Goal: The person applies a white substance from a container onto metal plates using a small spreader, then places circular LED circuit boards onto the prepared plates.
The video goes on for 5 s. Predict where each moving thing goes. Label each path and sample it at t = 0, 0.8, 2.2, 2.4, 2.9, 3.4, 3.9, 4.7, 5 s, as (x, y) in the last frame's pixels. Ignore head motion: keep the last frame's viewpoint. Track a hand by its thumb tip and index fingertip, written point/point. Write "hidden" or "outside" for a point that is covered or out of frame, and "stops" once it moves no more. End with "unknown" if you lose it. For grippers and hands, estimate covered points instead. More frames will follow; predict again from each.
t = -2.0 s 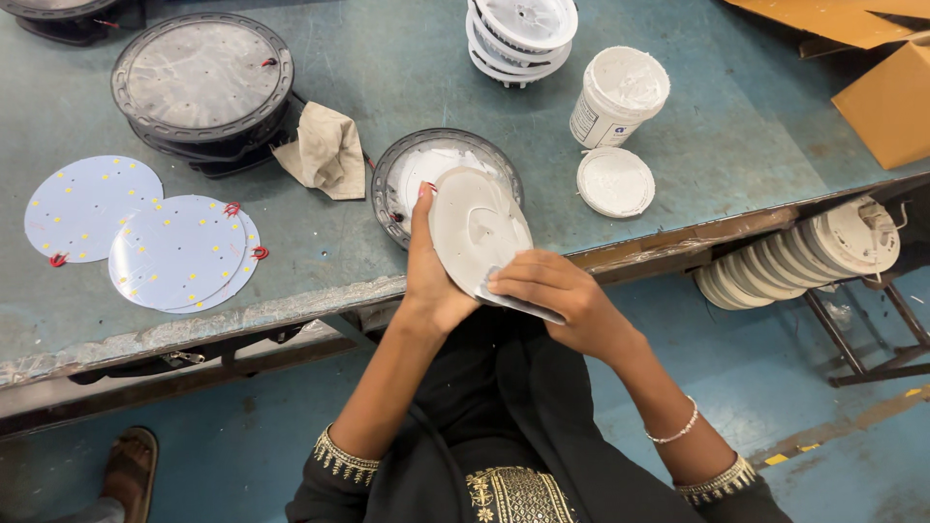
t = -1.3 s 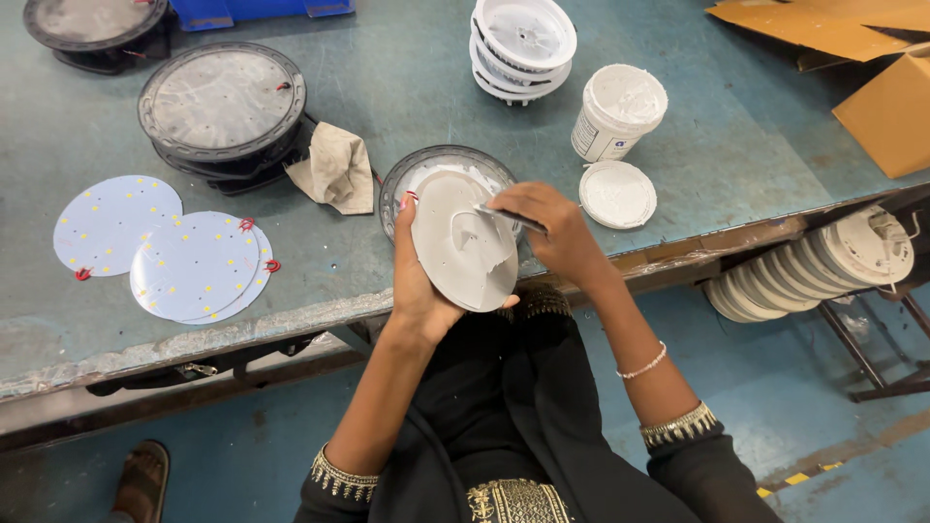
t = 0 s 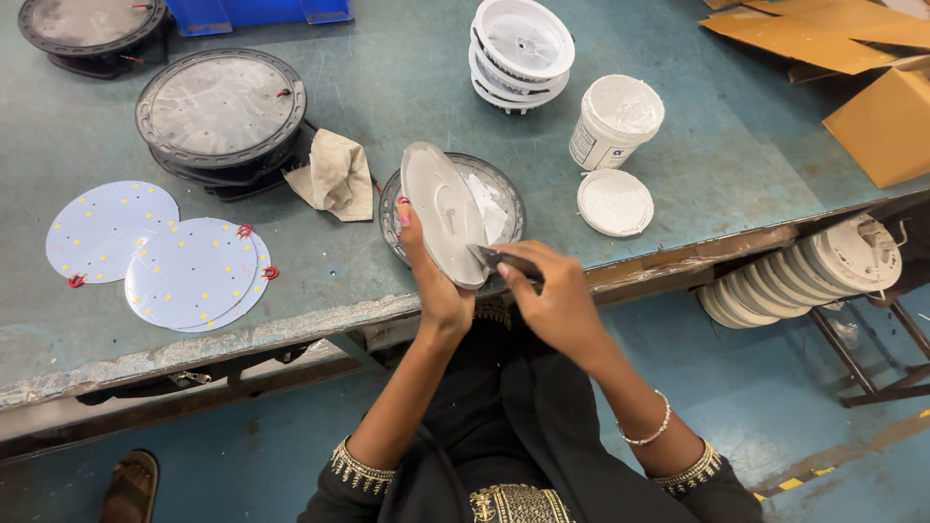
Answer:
round LED circuit board: (443, 215) (433, 203) (467, 244) (464, 223) (475, 250) (477, 254) (464, 248) (482, 262) (469, 263)
small flat metal spreader: (498, 260) (494, 267) (495, 212) (455, 249) (489, 216) (482, 239) (503, 293) (512, 210) (467, 249)
left hand: (398, 220)/(433, 182) (402, 240)/(418, 192) (425, 250)/(463, 218) (427, 254)/(468, 225) (439, 245)/(475, 218) (434, 233)/(482, 220) (403, 229)/(458, 204) (430, 245)/(490, 229) (432, 248)/(473, 229)
right hand: (506, 269)/(499, 249) (488, 274)/(486, 254) (493, 221)/(483, 195) (464, 269)/(458, 222) (491, 225)/(479, 204) (500, 253)/(484, 229) (516, 300)/(491, 278) (513, 217)/(507, 196) (485, 271)/(469, 244)

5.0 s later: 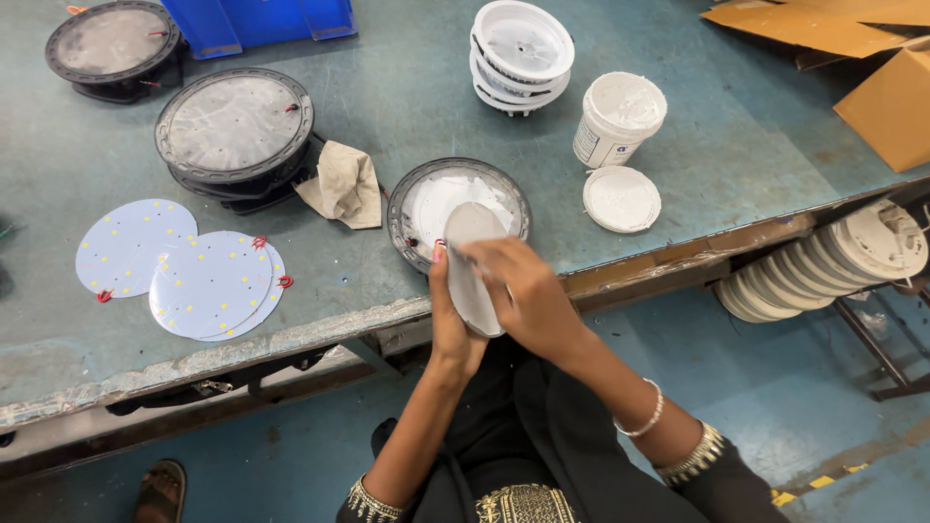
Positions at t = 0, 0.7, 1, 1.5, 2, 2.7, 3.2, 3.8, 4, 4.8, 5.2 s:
round LED circuit board: (472, 269) (473, 265) (474, 266) (466, 260) (457, 261) (438, 244) (426, 236) (420, 236) (422, 239) (440, 245) (443, 247)
small flat metal spreader: (468, 256) (501, 304) (508, 239) (527, 227) (492, 275) (507, 238) (495, 255) (463, 260) (432, 236) (454, 320) (484, 242)
left hand: (435, 256)/(476, 235) (418, 249)/(472, 229) (417, 243)/(483, 230) (409, 247)/(468, 227) (403, 254)/(448, 223) (372, 242)/(434, 209) (363, 244)/(408, 204) (374, 249)/(414, 210) (375, 246)/(416, 212) (367, 247)/(426, 212) (368, 240)/(426, 200)
right hand: (486, 276)/(470, 251) (513, 309)/(486, 291) (522, 247)/(503, 228) (523, 231)/(516, 211) (510, 286)/(495, 264) (512, 244)/(496, 227) (492, 263)/(484, 247) (453, 268)/(454, 259) (456, 245)/(433, 223) (492, 330)/(446, 304) (507, 271)/(485, 240)

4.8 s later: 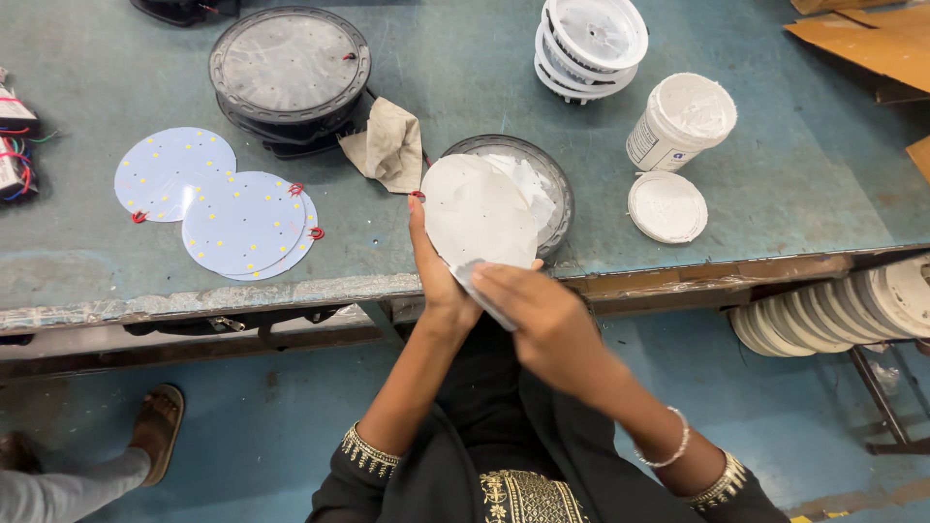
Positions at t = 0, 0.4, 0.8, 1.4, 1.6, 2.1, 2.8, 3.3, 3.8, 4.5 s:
round LED circuit board: (478, 216) (482, 219) (443, 183) (394, 193) (400, 195) (405, 214) (455, 239) (520, 139) (508, 161) (502, 192)
small flat metal spreader: (484, 293) (524, 221) (636, 196) (730, 228) (704, 223) (629, 236) stops
left hand: (406, 204)/(469, 180) (408, 197)/(472, 168) (392, 189)/(436, 153) (333, 225)/(365, 166) (341, 221)/(369, 168) (320, 217)/(378, 171) (369, 217)/(429, 189) (397, 195)/(414, 180) (448, 226)/(448, 206) (446, 229)/(452, 213)
right hand: (519, 311)/(479, 276) (542, 255)/(525, 219) (637, 203)/(634, 190) (748, 240)/(745, 239) (712, 244)/(710, 244) (636, 244)/(635, 244) (530, 257)/(532, 253) (608, 158)/(614, 156) (611, 149)/(611, 147) (575, 163)/(569, 168)

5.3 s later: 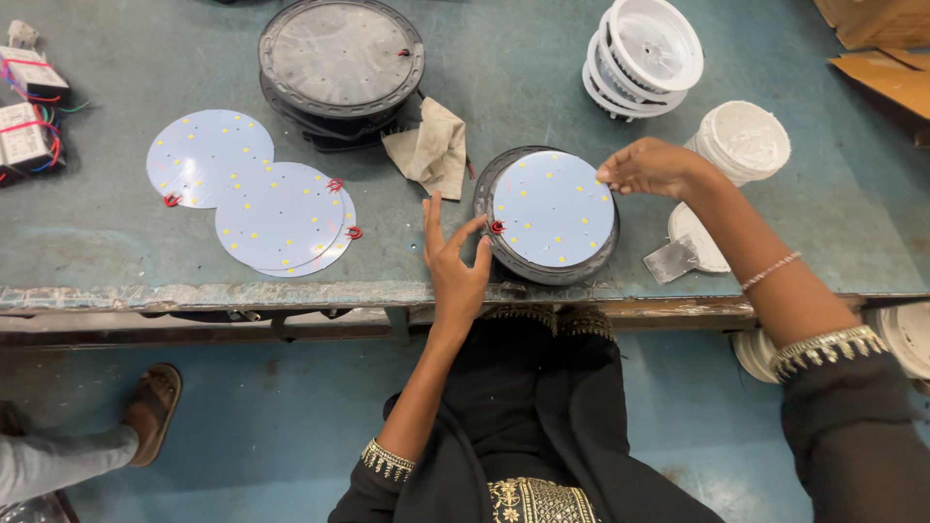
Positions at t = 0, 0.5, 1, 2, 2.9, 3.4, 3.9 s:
round LED circuit board: (552, 209) (537, 231) stops
small flat metal spreader: (671, 260) (671, 260) (671, 260) (685, 249) (565, 200) hidden hidden
left hand: (487, 241)/(486, 222) (503, 241)/(484, 202) (494, 240)/(482, 209) (478, 239)/(464, 218) (469, 241)/(458, 226) (469, 247)/(462, 232) (461, 241)/(447, 229)
right hand: (601, 175)/(600, 181) (595, 179)/(593, 177) (691, 244)/(698, 246) (692, 261)/(687, 268) (576, 200)/(591, 201) unknown

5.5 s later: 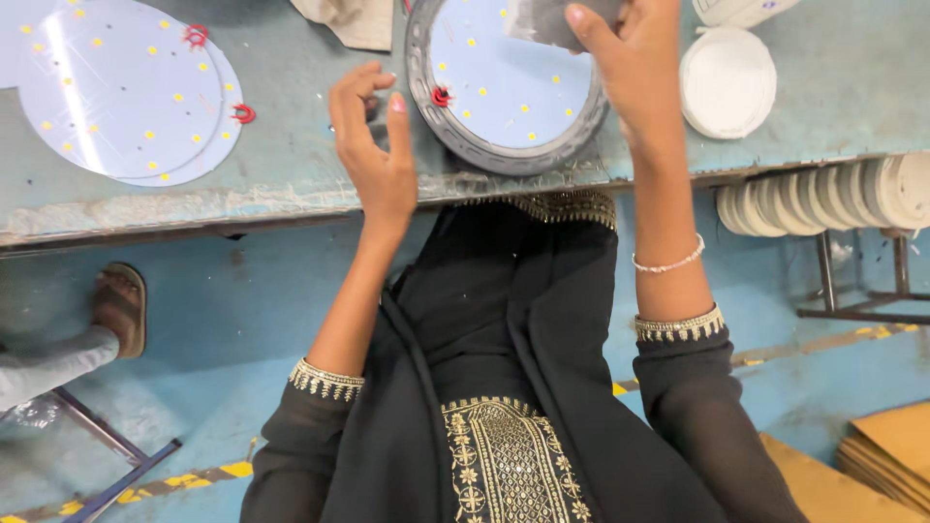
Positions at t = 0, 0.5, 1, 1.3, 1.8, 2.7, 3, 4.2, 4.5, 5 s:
small flat metal spreader: (549, 20) outside outside outside outside (612, 16) (632, 2) outside outside (625, 87)
right hand: (583, 28)/outside outside outside outside outside (625, 16)/outside outside (784, 31)/outside (787, 47)/outside (643, 89)/(645, 58)

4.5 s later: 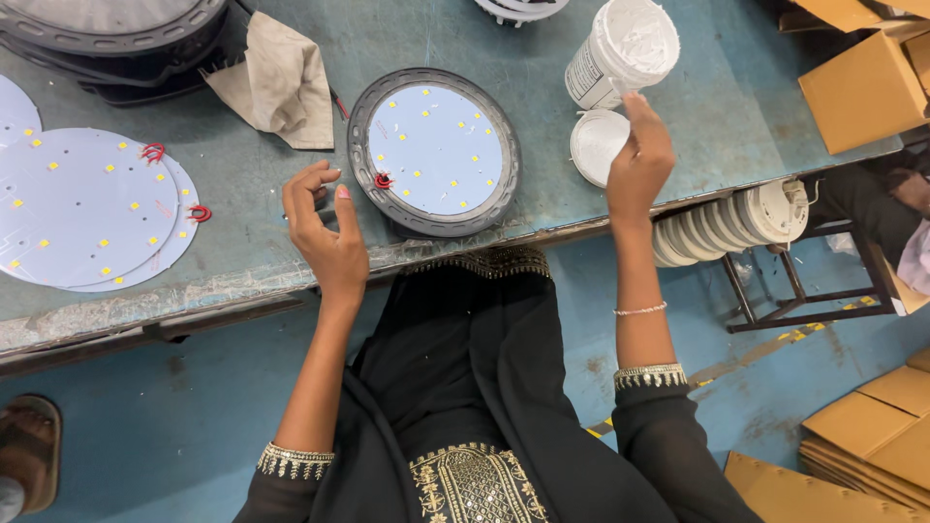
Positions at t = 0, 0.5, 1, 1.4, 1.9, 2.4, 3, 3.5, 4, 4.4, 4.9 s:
small flat metal spreader: (623, 92) (525, 167) (512, 166) (491, 139) (472, 140) (439, 155) (452, 135) (690, 96) (659, 78) (614, 114) (556, 123)
left hand: (342, 189)/(335, 176) (339, 191)/(332, 177) (338, 192)/(330, 178) (338, 191)/(330, 177) (341, 193)/(333, 178) (339, 195)/(332, 181) (341, 195)/(334, 180) (334, 188)/(327, 173) (331, 187)/(328, 174) (326, 185)/(324, 171) (348, 165)/(357, 166)
right hand: (634, 128)/(628, 94) (538, 167)/(535, 145) (523, 165)/(519, 143) (507, 141)/(503, 119) (483, 138)/(477, 116) (449, 152)/(440, 131) (471, 135)/(466, 111) (690, 113)/(703, 97) (660, 108)/(661, 89) (617, 140)/(620, 117) (557, 141)/(563, 136)

